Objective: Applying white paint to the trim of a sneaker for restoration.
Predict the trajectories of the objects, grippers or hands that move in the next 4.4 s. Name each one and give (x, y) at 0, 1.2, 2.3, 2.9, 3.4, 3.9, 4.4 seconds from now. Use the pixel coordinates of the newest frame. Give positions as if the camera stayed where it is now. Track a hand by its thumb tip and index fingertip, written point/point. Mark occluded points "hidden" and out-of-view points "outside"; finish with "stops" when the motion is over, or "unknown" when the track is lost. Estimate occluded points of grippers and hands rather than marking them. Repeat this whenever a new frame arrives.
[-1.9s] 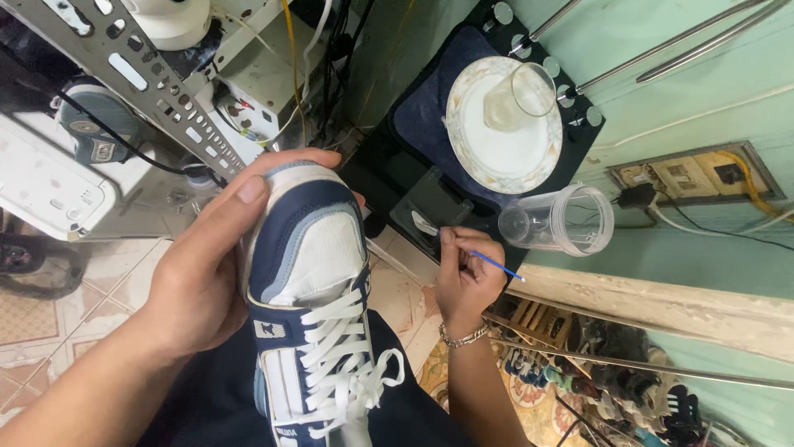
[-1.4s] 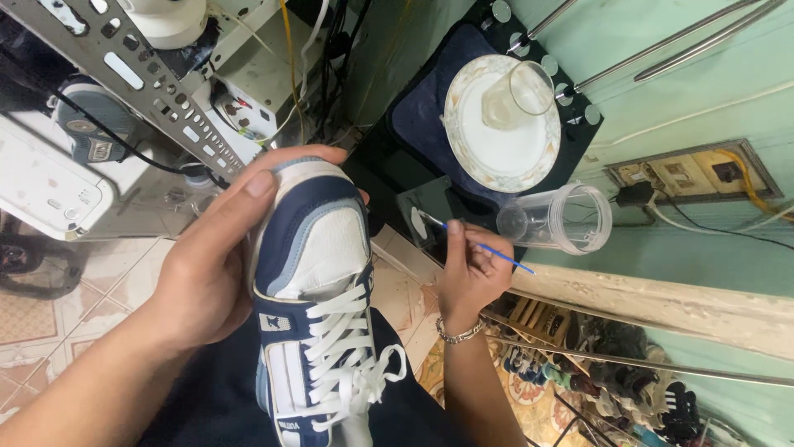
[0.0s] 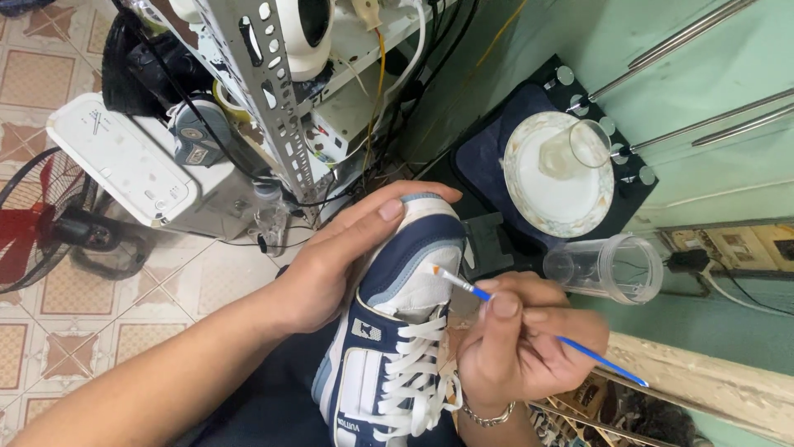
blue paintbrush: (536, 325) (519, 359) (570, 344) (512, 298) (515, 290) (540, 352) (512, 342)
left hand: (399, 204)/(454, 197) (389, 204)/(446, 197) (380, 204)/(434, 196) (356, 194)/(411, 189) (362, 193)/(415, 186) (387, 209)/(440, 203) (378, 212)/(435, 204)
right hand: (511, 294)/(537, 313) (478, 324)/(523, 345) (542, 310)/(572, 326) (491, 276)/(508, 286) (491, 270)/(505, 281) (527, 323)/(554, 343) (491, 315)/(526, 331)

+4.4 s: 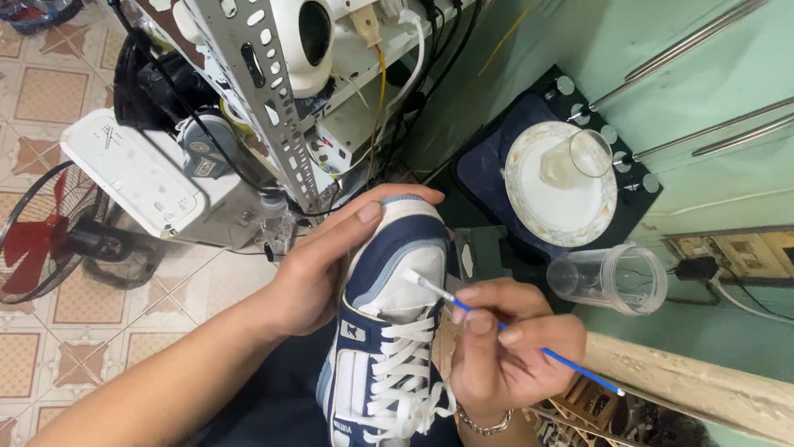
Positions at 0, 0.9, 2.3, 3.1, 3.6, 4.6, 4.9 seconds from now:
navy and white sneaker: (390, 328) (391, 328) (388, 327) (380, 310) (379, 302) stops
blue paintbrush: (514, 334) (530, 331) (516, 362) (510, 338) (481, 308) (493, 324) (499, 336)
left hand: (375, 204)/(433, 196) (380, 207)/(436, 198) (373, 203)/(433, 194) (365, 192)/(421, 189) (359, 189)/(414, 190) stops
right hand: (492, 307)/(528, 323) (496, 298)/(531, 317) (471, 320)/(514, 340) (473, 299)/(507, 318) (449, 277)/(483, 290) (456, 283)/(489, 301) (457, 290)/(488, 308)

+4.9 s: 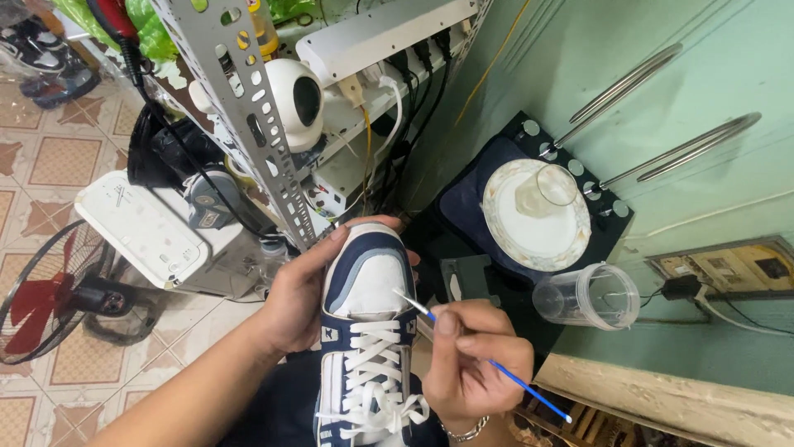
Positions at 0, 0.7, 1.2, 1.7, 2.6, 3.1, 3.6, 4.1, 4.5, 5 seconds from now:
navy and white sneaker: (368, 330) (346, 350) (344, 379) (271, 406) (12, 380) outside outside outside outside outside
blue paintbrush: (481, 355) (466, 353) (453, 363) (413, 309) (1, 288) outside outside outside outside outside
red and black hair dryer: (112, 17) (112, 17) (112, 17) (112, 17) (112, 17) outside outside (29, 108) outside outside
left hand: (343, 226)/(396, 223) (302, 252)/(356, 237) (283, 290)/(336, 261) (196, 323)/(268, 293) outside/(32, 274) outside outside outside outside outside
right hand: (441, 314)/(469, 329) (426, 325)/(456, 334) (409, 341)/(439, 346) (410, 312)/(418, 300) (115, 280)/(91, 257) outside outside (119, 184)/(138, 151) outside outside

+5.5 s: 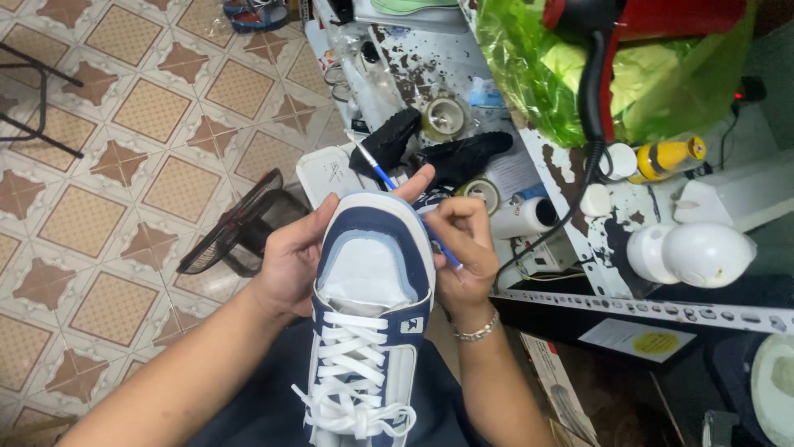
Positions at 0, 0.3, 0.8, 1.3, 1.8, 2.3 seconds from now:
blue paintbrush: (404, 201) (507, 222) (516, 382) (498, 382) (502, 378) (581, 332)
left hand: (328, 187)/(422, 180) (342, 189)/(432, 194) (339, 195)/(430, 200) (338, 196)/(429, 201) (336, 196)/(426, 199) (329, 194)/(420, 202)
right hand: (415, 249)/(428, 212) (525, 249)/(505, 244) (503, 369)/(542, 373) (475, 367)/(524, 383) (472, 360)/(518, 370) (585, 324)/(600, 343)

